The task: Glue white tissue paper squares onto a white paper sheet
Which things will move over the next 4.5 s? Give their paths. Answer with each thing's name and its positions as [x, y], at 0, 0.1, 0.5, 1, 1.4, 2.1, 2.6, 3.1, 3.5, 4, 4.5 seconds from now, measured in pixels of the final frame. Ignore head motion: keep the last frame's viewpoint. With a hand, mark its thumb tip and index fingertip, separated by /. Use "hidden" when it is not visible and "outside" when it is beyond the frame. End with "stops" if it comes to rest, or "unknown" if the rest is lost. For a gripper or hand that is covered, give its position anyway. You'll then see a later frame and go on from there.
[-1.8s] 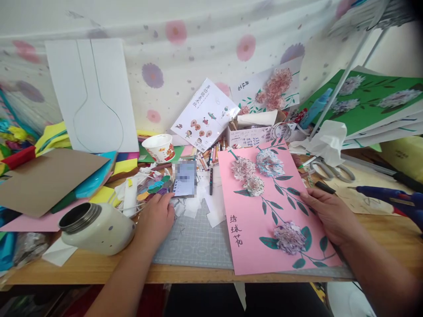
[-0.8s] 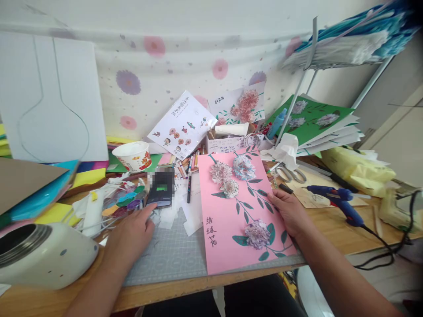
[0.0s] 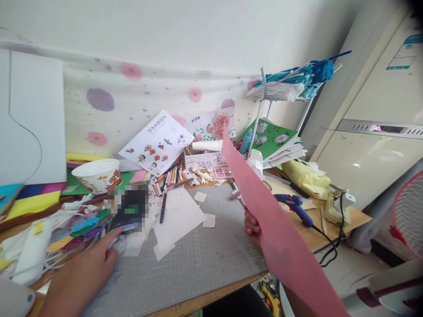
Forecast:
pink card with paper flowers: [274, 225] [248, 212] [220, 230] [221, 228] [224, 209] [223, 210] [220, 213] [201, 213] [173, 236] [151, 210] [102, 183]
left hand: [109, 247]/[118, 230] [109, 248]/[119, 231] [109, 247]/[120, 230] [110, 248]/[121, 230] [108, 250]/[121, 230] [107, 248]/[119, 230] [109, 248]/[119, 231] [107, 252]/[120, 231] [115, 252]/[121, 234] [118, 255]/[123, 246] [106, 261]/[122, 235]
right hand: [251, 208]/[246, 211] [248, 208]/[245, 210] [239, 207]/[239, 209] [241, 210]/[239, 209] [245, 208]/[245, 206] [246, 205]/[246, 203] [241, 206]/[242, 205] [224, 204]/[226, 202] [201, 213]/[204, 212] [176, 192]/[180, 192] [132, 166]/[132, 166]

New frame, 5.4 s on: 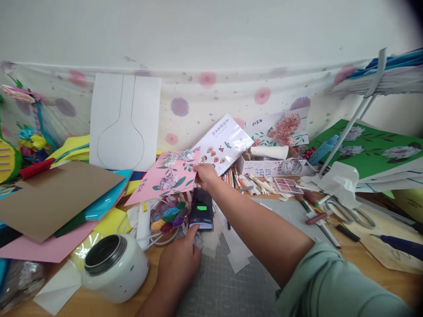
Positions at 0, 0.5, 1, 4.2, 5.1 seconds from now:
pink card with paper flowers: [168, 174] [170, 177] [170, 170] [179, 170] [179, 170]
lip gloss wand with black handle: [346, 232] [346, 232] [346, 232] hidden outside
right hand: [190, 162]/[190, 163] [189, 167]/[188, 168] [193, 164]/[192, 164] [337, 217]/[333, 214] outside

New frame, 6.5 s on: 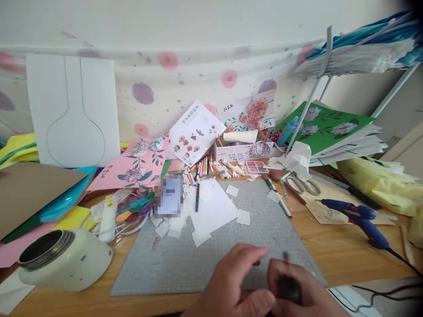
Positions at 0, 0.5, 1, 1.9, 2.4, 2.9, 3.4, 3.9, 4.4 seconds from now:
lip gloss wand with black handle: [288, 282] [239, 261] [256, 245] [264, 254] [249, 261] [230, 254] [251, 255] [284, 225] [266, 178]
left hand: [276, 308]/[275, 258] [249, 259]/[258, 261] [264, 253]/[260, 249] [286, 281]/[273, 266] [271, 283]/[261, 275] [233, 250]/[243, 248] [269, 276]/[265, 266] [283, 274]/[275, 259] [242, 221]/[232, 231]
right hand: [267, 303]/[276, 303] outside outside [292, 281]/[277, 257] [257, 267]/[264, 278] [384, 279]/[391, 292] unknown

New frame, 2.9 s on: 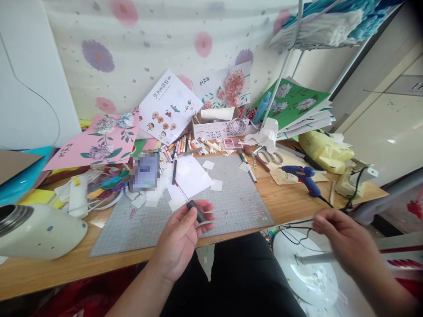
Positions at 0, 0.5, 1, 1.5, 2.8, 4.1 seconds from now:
lip gloss wand with black handle: [192, 208] [213, 208] [242, 185] [238, 152] hidden [233, 145]
slim grey craft knife: [185, 153] [185, 153] [185, 153] [185, 153] [190, 151] [247, 153]
left hand: [197, 206]/[206, 205] [225, 220]/[225, 216] [237, 219]/[235, 212] [211, 188]/[202, 197] [210, 190]/[204, 199] [204, 176]/[202, 171]

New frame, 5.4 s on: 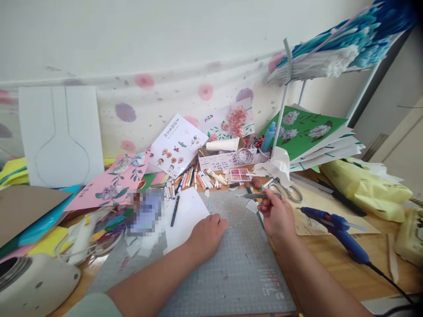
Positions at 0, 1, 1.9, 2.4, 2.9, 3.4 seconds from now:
pink card with paper flowers: [114, 181] [114, 181] [162, 175] [200, 169] [216, 199] [202, 184]
slim grey craft knife: [256, 196] [211, 200] stops
left hand: [222, 233]/[222, 230] [192, 211]/[196, 208] [160, 218]/[165, 213] [159, 196]/[172, 196] [193, 216]/[187, 189] [183, 210]/[176, 187]
right hand: [266, 190]/[267, 195] [226, 212]/[226, 195] unknown

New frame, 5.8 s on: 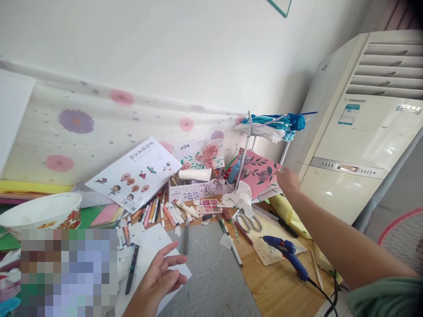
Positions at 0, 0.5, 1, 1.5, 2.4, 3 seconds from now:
white sheet with pink paper flowers: [202, 154] [202, 154] [209, 151] [218, 147] [195, 256] [210, 272]
left hand: [178, 261]/[175, 246] [169, 259]/[170, 252] unknown
right hand: [273, 170]/[276, 167] [209, 163]/[211, 160] unknown

